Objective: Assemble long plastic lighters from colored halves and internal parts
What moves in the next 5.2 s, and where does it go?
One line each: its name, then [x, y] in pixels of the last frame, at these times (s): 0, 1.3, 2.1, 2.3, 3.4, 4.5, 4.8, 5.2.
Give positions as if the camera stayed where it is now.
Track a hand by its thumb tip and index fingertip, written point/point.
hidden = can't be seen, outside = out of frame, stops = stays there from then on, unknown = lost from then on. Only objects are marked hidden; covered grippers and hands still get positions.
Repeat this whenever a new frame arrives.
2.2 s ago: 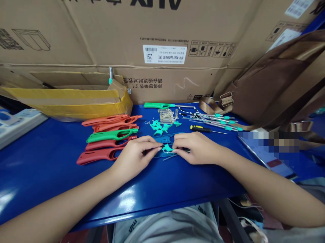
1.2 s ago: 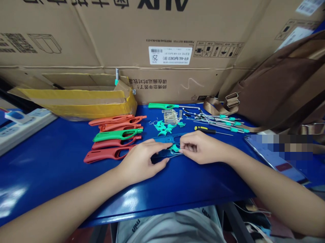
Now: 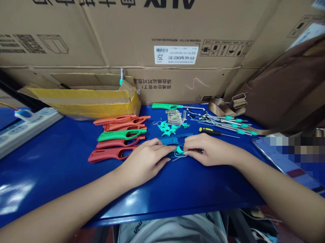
right hand: [186, 152]/[191, 159] [185, 151]/[189, 156] [186, 152]/[187, 158] [187, 153]/[186, 157] [181, 154]/[184, 155] [184, 151]/[181, 155] [189, 150]/[189, 147] [190, 151]/[196, 146]

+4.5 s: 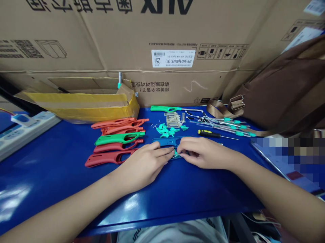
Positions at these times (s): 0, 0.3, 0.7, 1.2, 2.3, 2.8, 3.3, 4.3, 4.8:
right hand: [183, 155]/[180, 158] [188, 153]/[188, 150] [190, 154]/[195, 149] [186, 154]/[195, 152] [184, 155]/[195, 151] [185, 156]/[190, 153] [187, 155]/[188, 152] [188, 155]/[184, 151] [188, 155]/[183, 152]

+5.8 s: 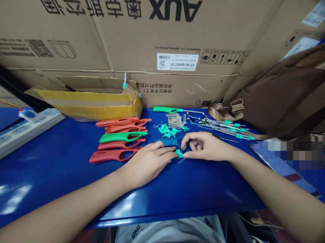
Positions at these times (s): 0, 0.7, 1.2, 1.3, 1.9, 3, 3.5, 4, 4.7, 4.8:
clear lighter fuel tank: [184, 119] [184, 119] [184, 119] [184, 119] [186, 121] [193, 130] [170, 150] [170, 145] stops
left hand: [172, 161]/[178, 157] [170, 158]/[171, 154] [173, 161]/[175, 156] [173, 161]/[175, 157] [172, 162]/[176, 158] [172, 161]/[175, 157] [172, 155]/[176, 138] [169, 149]/[172, 145] [172, 148]/[171, 142] [172, 148]/[170, 142]
right hand: [183, 154]/[183, 148] [189, 133]/[187, 134] [187, 134]/[180, 129] [186, 133]/[179, 128] [190, 127]/[182, 122] [192, 129]/[190, 130] [177, 149]/[174, 148] [184, 161]/[185, 162] [178, 152]/[181, 152] [178, 153]/[182, 152]

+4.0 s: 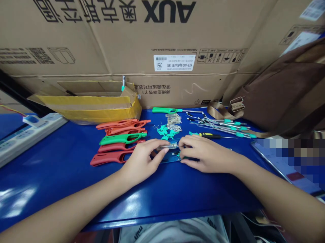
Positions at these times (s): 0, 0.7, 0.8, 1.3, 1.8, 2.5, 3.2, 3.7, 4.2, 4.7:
left hand: [168, 150]/[171, 146] [171, 149]/[170, 143] [171, 149]/[170, 143] [172, 146]/[169, 147] [172, 147]/[169, 148] [172, 146]/[169, 148] [172, 147]/[169, 149] [172, 147]/[170, 149] [172, 147]/[171, 149] [172, 150]/[173, 154]
right hand: [183, 161]/[184, 162] [178, 153]/[181, 153] [177, 154]/[182, 152] [176, 154]/[179, 155] [175, 155]/[181, 156] [176, 152]/[180, 155] [176, 153]/[179, 156] [177, 153]/[179, 156] stops

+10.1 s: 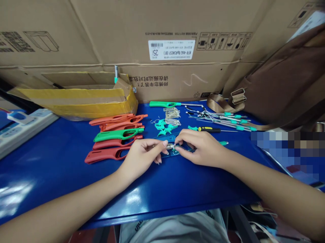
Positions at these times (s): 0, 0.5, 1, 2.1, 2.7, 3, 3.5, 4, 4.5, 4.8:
clear lighter fuel tank: [168, 146] [168, 146] [167, 146] [161, 154] [161, 154] stops
left hand: [171, 143]/[169, 153] [170, 142]/[169, 152] [168, 143]/[168, 149] [167, 155]/[169, 153] [168, 155]/[171, 153] stops
right hand: [178, 148]/[177, 146] [178, 146]/[176, 149] [178, 149]/[175, 144] [181, 155]/[177, 149] [182, 153]/[182, 152] [181, 155]/[183, 153] [183, 155]/[184, 154] [188, 151]/[189, 153] [188, 151]/[189, 154] [187, 151]/[185, 153]

